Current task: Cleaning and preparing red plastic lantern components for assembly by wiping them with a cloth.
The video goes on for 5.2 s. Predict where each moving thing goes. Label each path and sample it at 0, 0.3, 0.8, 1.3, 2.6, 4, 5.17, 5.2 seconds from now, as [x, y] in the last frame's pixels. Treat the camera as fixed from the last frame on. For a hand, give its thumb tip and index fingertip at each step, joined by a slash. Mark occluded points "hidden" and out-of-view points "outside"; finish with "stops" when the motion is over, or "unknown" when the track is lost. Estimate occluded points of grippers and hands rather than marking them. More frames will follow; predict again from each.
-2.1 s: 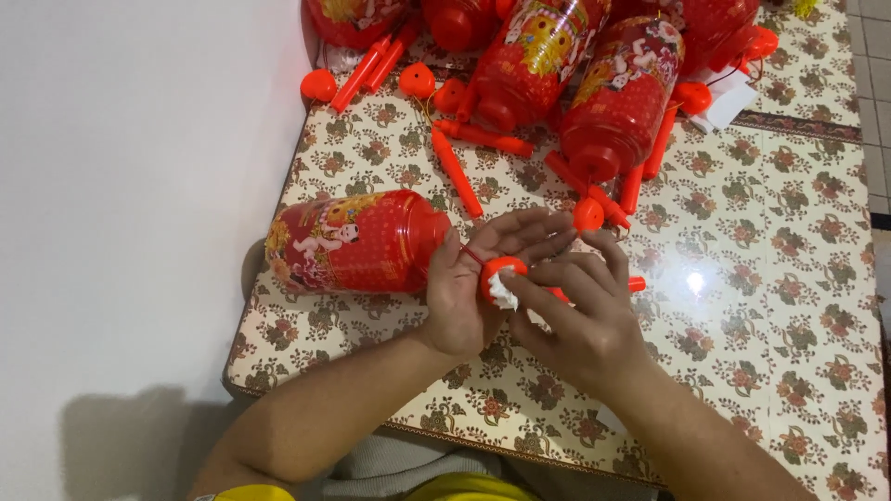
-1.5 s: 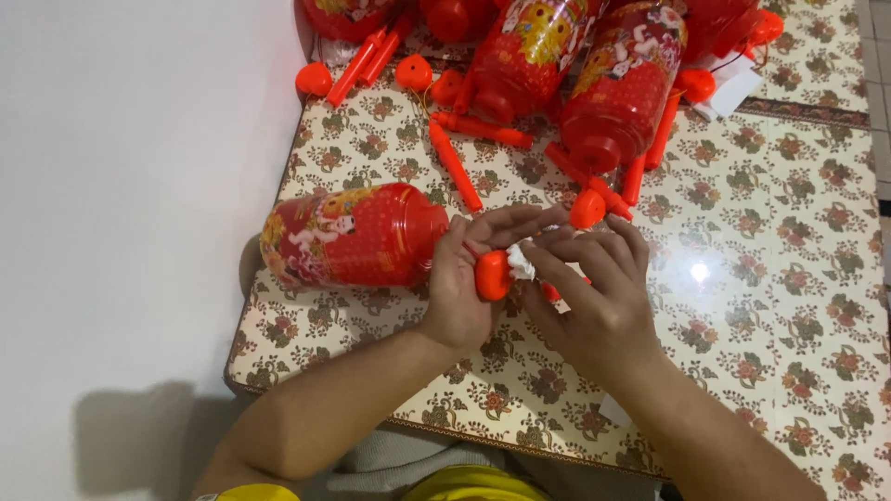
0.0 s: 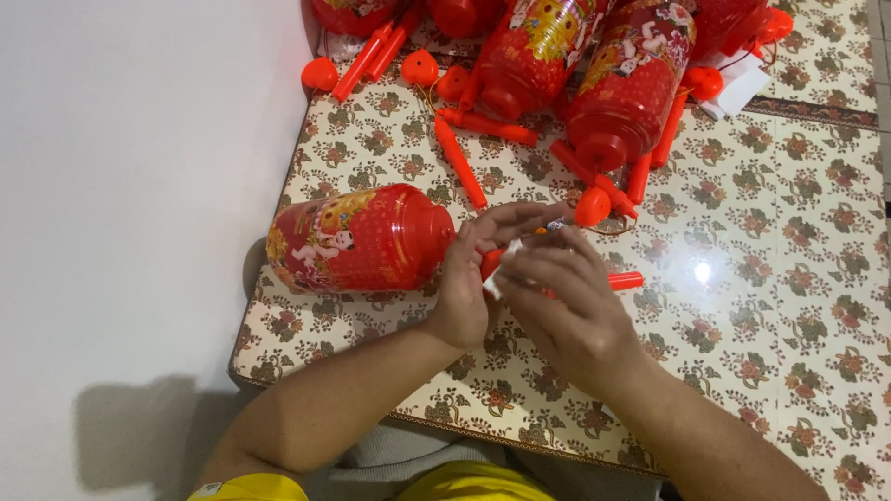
orange-red heart-shaped lantern piece: [490, 264] [495, 272] hidden hidden [510, 254] [513, 248] [510, 259] [508, 258]
crumpled white wiping cloth: [501, 270] [501, 277] [502, 265] [514, 247] [531, 245] [562, 236] [523, 244] [522, 245]
right hand: [499, 297]/[499, 283] [505, 296]/[491, 292] [501, 292]/[483, 268] [515, 281]/[500, 268] [541, 251]/[536, 233] [569, 246]/[560, 238] [529, 256]/[515, 250] [532, 256]/[517, 252]

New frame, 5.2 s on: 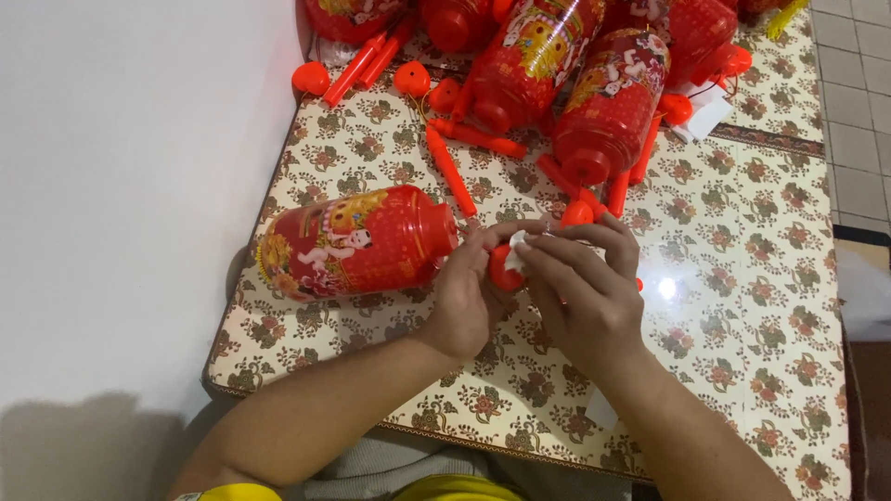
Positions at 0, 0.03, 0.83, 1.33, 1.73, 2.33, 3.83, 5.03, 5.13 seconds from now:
red plastic lantern with printed picture: [355, 242] [355, 242] [355, 242] [355, 242] [355, 242] [355, 242] [377, 222] [546, 267] [546, 266]
orange-red heart-shaped lantern piece: [504, 267] [503, 265] [506, 255] [506, 254] [519, 258] hidden [562, 268] [565, 173] [567, 180]
crumpled white wiping cloth: [518, 252] [517, 253] [525, 262] [522, 270] [512, 274] [517, 253] [586, 243] [630, 273] [618, 275]
left hand: [468, 233]/[539, 227] [466, 233]/[537, 226] [468, 224]/[537, 216] [478, 228]/[529, 221] [485, 245]/[546, 230] [489, 256]/[543, 214] [494, 197]/[530, 211] [543, 336]/[533, 207] [550, 339]/[523, 212]
right hand: [523, 264]/[510, 258] [526, 264]/[513, 260] [532, 267]/[523, 266] [520, 275]/[516, 269] [514, 278]/[506, 275] [515, 280]/[501, 274] [560, 265]/[565, 249] [635, 304]/[623, 260] [626, 312]/[618, 262]

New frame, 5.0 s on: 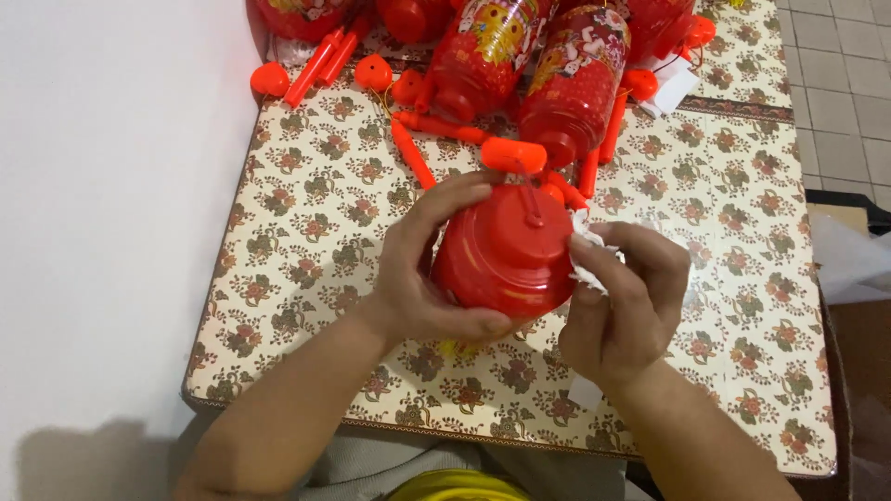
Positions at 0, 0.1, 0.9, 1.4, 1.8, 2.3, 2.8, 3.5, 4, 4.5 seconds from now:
red plastic lantern with printed picture: [504, 253] [505, 252] [510, 270] [501, 277] [490, 302] [486, 284] [489, 305] [487, 298] [491, 300] [496, 310]
orange-red heart-shaped lantern piece: [514, 156] [518, 163] [532, 181] [539, 173] [543, 206] [545, 207] [517, 201] [514, 194] [518, 198] [523, 206]
crumpled white wiping cloth: [590, 253] [580, 256] [573, 282] [556, 233] [555, 279] [529, 319] [559, 271] [556, 313] [568, 296] [568, 269]
left hand: [505, 323]/[484, 193] [516, 325]/[475, 199] [506, 341]/[484, 209] [475, 308]/[506, 188] [458, 341]/[501, 211] [458, 352]/[488, 213] [445, 357]/[499, 230] [462, 341]/[499, 220] [460, 344]/[501, 222] [457, 350]/[504, 233]
right hand: [595, 284]/[583, 241] [589, 292]/[579, 243] [590, 305]/[574, 289] [576, 306]/[570, 234] [589, 340]/[568, 280] [540, 353]/[529, 336] [592, 308]/[563, 272] [574, 333]/[556, 320] [600, 311]/[572, 306] [594, 288]/[569, 279]

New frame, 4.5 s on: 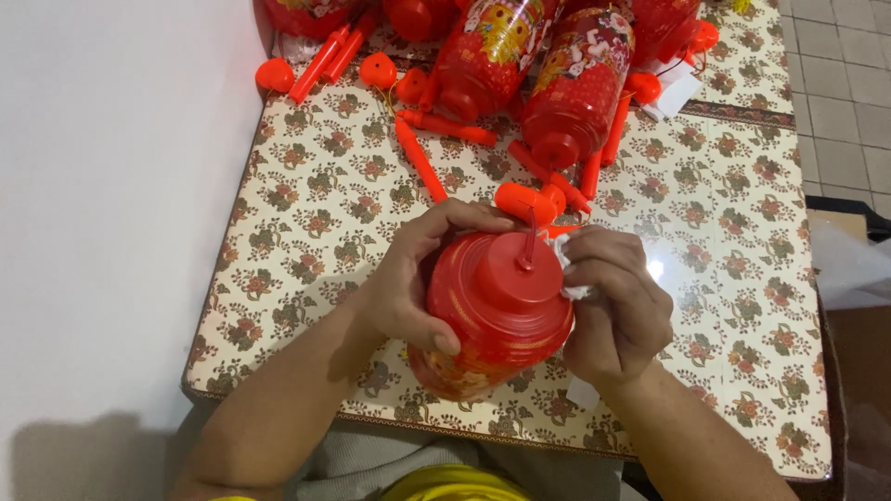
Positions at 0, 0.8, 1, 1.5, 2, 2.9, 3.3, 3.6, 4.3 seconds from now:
red plastic lantern with printed picture: [496, 306] [489, 279] [488, 276] [495, 269] [492, 274] [488, 304] [481, 317] [474, 318] [470, 320]
orange-red heart-shaped lantern piece: [525, 203] [534, 194] [533, 196] [523, 181] [530, 194] [539, 215] [528, 220] [518, 217] [517, 223]
crumpled white wiping cloth: [568, 267] [561, 287] [565, 287] [567, 298] [557, 296] [563, 270] [549, 259] [540, 248] [537, 252]
left hand: [456, 346]/[505, 230] [482, 366]/[480, 210] [490, 377]/[475, 214] [529, 360]/[468, 235] [503, 362]/[482, 218] [462, 352]/[498, 234] [448, 341]/[499, 241] [445, 349]/[514, 237] [427, 347]/[507, 243]
right hand: [593, 287]/[568, 278] [571, 304]/[568, 297] [570, 307]/[568, 304] [545, 323]/[562, 327] [549, 317]/[565, 317] [563, 289]/[575, 283] [559, 283]/[565, 274] [549, 274]/[555, 266] [546, 278]/[553, 267]

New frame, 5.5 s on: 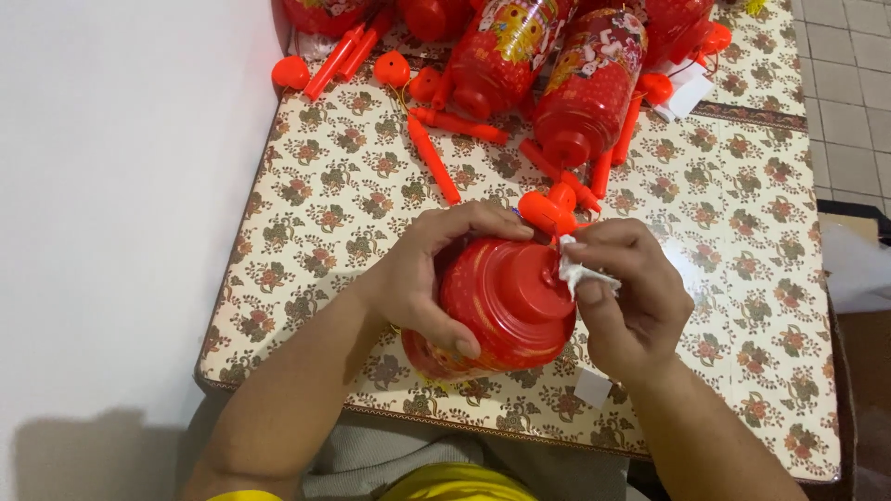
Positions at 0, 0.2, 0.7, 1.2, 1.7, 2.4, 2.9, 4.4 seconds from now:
red plastic lantern with printed picture: [498, 306] [498, 308] [501, 318] [518, 278] [517, 282] [510, 250] [531, 276] [526, 265]
orange-red heart-shaped lantern piece: [546, 213] [549, 220] [550, 229] [570, 206] [573, 213] [546, 173] [542, 166] [544, 179]
crumpled white wiping cloth: [579, 270] [576, 282] [576, 281] [590, 282] [585, 288] [584, 229] [604, 205] [599, 253]
left hand: [469, 360]/[523, 237] [471, 357]/[526, 245] [480, 374]/[536, 259] [531, 373]/[517, 228] [528, 375]/[517, 232] [523, 322]/[497, 188] [506, 297]/[526, 182] [521, 326]/[519, 192]
right hand: [587, 279]/[569, 246] [586, 290]/[579, 278] [590, 296]/[582, 289] [602, 306]/[599, 288] [600, 305]/[594, 290] [579, 280]/[583, 222] [579, 304]/[609, 203] [615, 268]/[618, 263]

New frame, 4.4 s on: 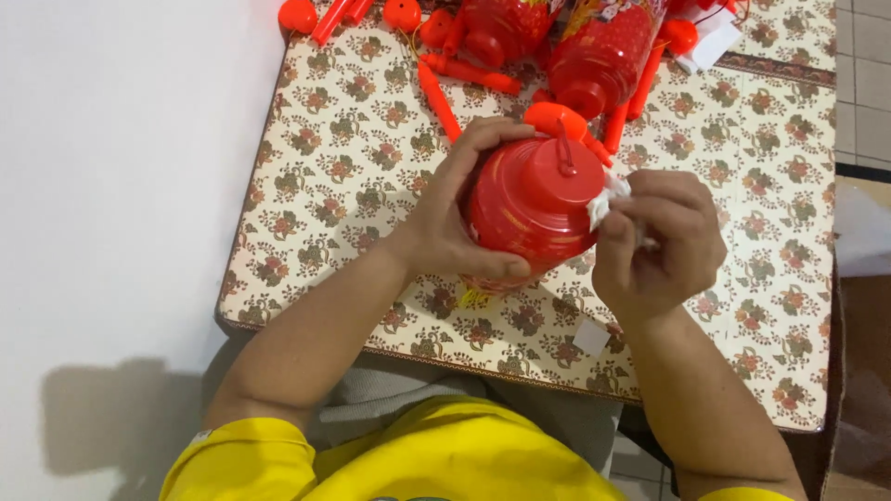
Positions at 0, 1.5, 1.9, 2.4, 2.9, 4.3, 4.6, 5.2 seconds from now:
red plastic lantern with printed picture: [532, 209] [533, 218] [532, 215] [536, 200] [526, 195] [524, 224] [527, 236] [531, 237]
orange-red heart-shaped lantern piece: [554, 121] [576, 134] [567, 130] [560, 119] [550, 112] [583, 149] [585, 162] [584, 151]
crumpled white wiping cloth: [606, 199] [600, 220] [566, 233] [536, 229] [553, 223] [580, 239] [593, 215] [592, 202]
left hand: [525, 267]/[528, 135] [528, 285]/[530, 153] [545, 287]/[527, 157] [550, 275]/[522, 154] [543, 265]/[511, 151] [518, 298]/[528, 174] [521, 306]/[543, 192] [518, 306]/[547, 186]
right hand: [620, 213]/[624, 210] [612, 218]/[613, 219] [579, 239]/[588, 241] [541, 248]/[549, 238] [558, 248]/[566, 233] [556, 284]/[590, 246] [604, 229]/[594, 218] [614, 216]/[599, 203]

